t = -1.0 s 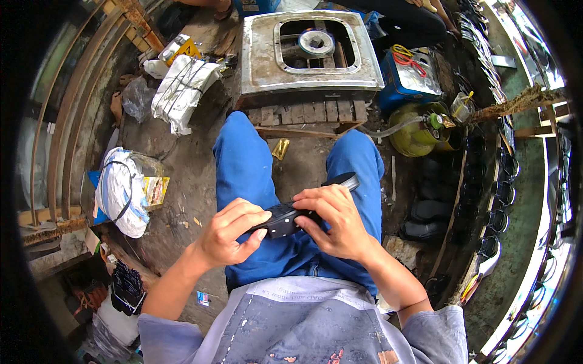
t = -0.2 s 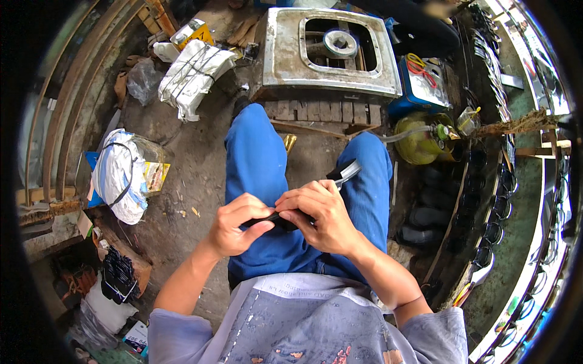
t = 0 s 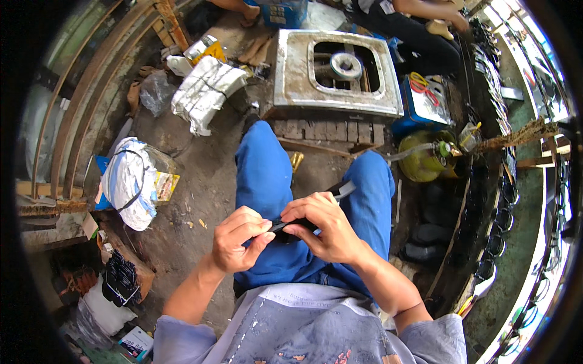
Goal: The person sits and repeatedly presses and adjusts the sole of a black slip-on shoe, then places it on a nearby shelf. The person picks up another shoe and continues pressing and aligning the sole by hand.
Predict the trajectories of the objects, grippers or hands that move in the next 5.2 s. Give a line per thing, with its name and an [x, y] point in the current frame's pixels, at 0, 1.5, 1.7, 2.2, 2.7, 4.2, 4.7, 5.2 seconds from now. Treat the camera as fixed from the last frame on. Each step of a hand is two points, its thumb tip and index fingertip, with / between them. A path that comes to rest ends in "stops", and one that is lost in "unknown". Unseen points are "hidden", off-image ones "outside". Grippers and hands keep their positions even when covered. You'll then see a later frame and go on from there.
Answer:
black studded slip-on shoe: [290, 225] [330, 204] [328, 205] [324, 210] [326, 206] [369, 217] [371, 221] [368, 202]
left hand: [272, 233]/[266, 226] [315, 222]/[288, 168] [272, 219]/[258, 188] [273, 216]/[258, 197] [280, 223]/[268, 205] [360, 234]/[349, 247] [358, 246]/[349, 249] [334, 237]/[334, 223]
right hand: [285, 230]/[286, 219] [372, 191]/[375, 184] [391, 190]/[396, 180] [374, 205]/[372, 191] [383, 197]/[383, 187] [389, 198]/[389, 197] [393, 188]/[389, 190] [409, 177]/[406, 168]

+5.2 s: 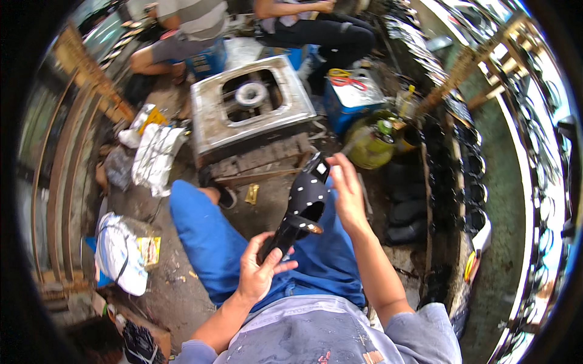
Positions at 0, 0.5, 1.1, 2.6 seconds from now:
black studded slip-on shoe: [300, 207] [268, 195] [254, 241] [258, 246]
left hand: [278, 248]/[277, 237] [271, 255]/[254, 235] [246, 243]/[248, 241] [234, 216]/[237, 224]
right hand: [332, 171]/[333, 162] [267, 211]/[278, 197] [263, 250]/[271, 242] [253, 206]/[251, 208]

